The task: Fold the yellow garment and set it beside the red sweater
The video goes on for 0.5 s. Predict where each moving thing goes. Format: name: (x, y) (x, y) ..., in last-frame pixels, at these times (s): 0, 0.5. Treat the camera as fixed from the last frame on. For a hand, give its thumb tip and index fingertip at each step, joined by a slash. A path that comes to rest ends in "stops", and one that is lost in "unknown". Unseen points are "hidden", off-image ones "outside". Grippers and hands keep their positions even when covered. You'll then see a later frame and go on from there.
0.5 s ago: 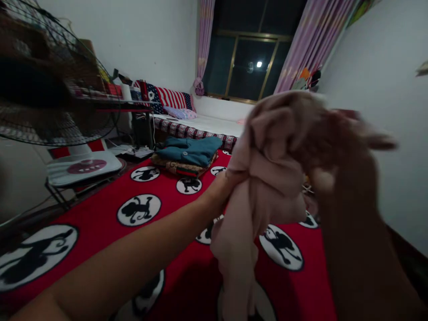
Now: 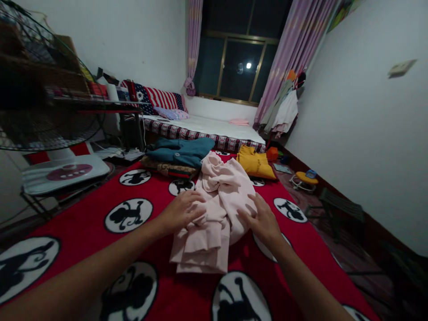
pale pink printed sweatshirt: (217, 207) (228, 215)
left hand: (203, 212)/(205, 204) (226, 234)/(223, 229)
right hand: (240, 211)/(247, 197) (257, 207)/(259, 197)

